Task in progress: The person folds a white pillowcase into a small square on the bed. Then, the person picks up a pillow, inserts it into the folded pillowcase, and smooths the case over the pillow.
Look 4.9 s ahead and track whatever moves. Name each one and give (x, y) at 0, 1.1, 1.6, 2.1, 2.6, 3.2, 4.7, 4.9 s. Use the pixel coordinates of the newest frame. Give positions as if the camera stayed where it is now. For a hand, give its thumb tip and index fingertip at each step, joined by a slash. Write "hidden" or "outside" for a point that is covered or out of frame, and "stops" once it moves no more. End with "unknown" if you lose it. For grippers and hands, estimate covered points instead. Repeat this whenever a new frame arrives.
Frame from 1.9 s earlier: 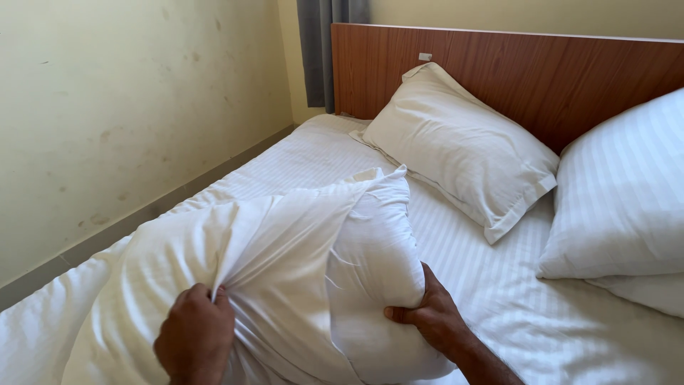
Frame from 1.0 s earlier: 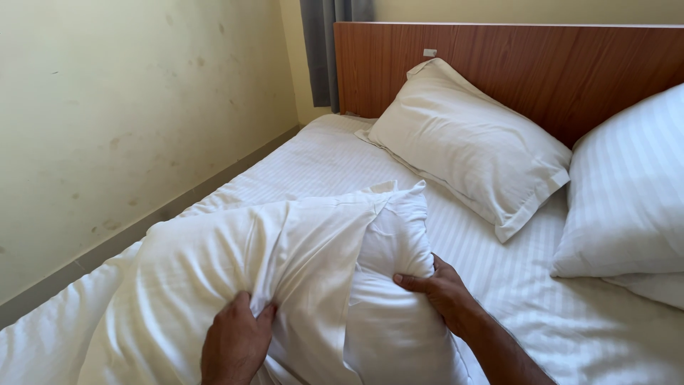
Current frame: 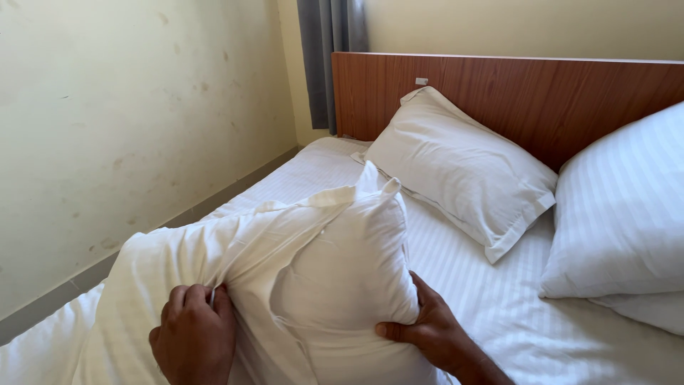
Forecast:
white pillowcase: (208, 280) (173, 278) (220, 305) (222, 312) (230, 322) (232, 322) (234, 320) (232, 326)
white striped pillow: (342, 287) (346, 287) (366, 310) (374, 312) (381, 301) stops
left hand: (226, 288)/(213, 294) (264, 198)/(255, 207) (248, 311)/(233, 313) (257, 346)/(234, 352) outside/(268, 373) outside (140, 339)/(129, 353) (167, 354)/outside
right hand: (378, 328)/(387, 268) (377, 331)/(391, 272) (385, 312)/(414, 276) (397, 318)/(413, 313) (403, 294)/(429, 293) (343, 368)/(363, 295) stops

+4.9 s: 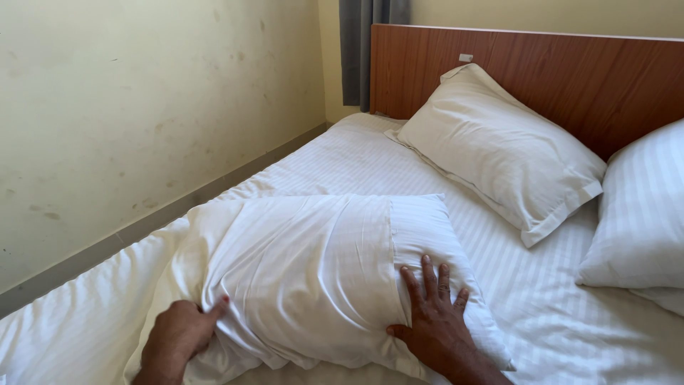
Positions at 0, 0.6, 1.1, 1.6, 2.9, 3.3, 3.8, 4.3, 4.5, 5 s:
white pillowcase: (278, 283) (280, 285) (282, 273) (286, 267) (315, 281) (312, 270) (320, 265) (322, 263) (316, 259) (315, 263)
white striped pillow: (425, 274) (422, 277) (424, 272) (418, 275) (450, 283) (451, 273) (456, 267) stops
left hand: (222, 302)/(203, 327) (224, 361)/(200, 353) (227, 277)/(215, 287) (229, 273)/(216, 274) (250, 278)/(239, 268) (241, 271)/(230, 277) (290, 224)/(274, 229) (318, 213)/(304, 214) (298, 213)/(289, 219) (287, 221)/(277, 221)
right hand: (386, 332)/(404, 264) (386, 335)/(411, 264) (386, 335)/(412, 269) (422, 269)/(465, 248) (462, 281)/(450, 247) (390, 279)/(397, 244) stops

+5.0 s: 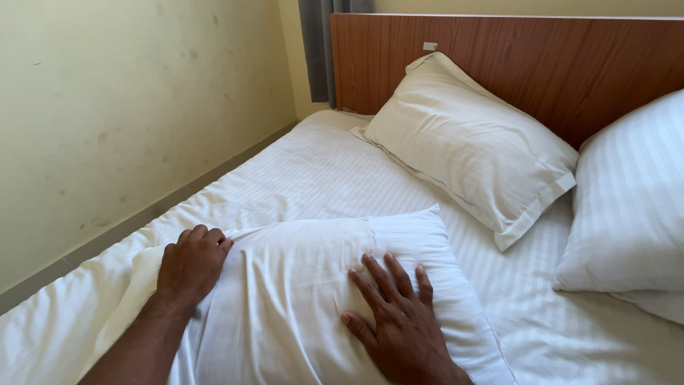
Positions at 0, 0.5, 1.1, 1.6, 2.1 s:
white pillowcase: (256, 302) (238, 325) (243, 340) (259, 325) (263, 318)
white striped pillow: (425, 289) (425, 305) (437, 320) (424, 306) (425, 305)
left hand: (232, 244)/(221, 244) (222, 336)/(214, 309) outside (186, 378)/(158, 376) (129, 344)/(100, 347)
right hand: (347, 315)/(357, 270) (347, 318)/(354, 268) outside/(351, 308) (390, 380)/(395, 295) (418, 311)/(422, 271)

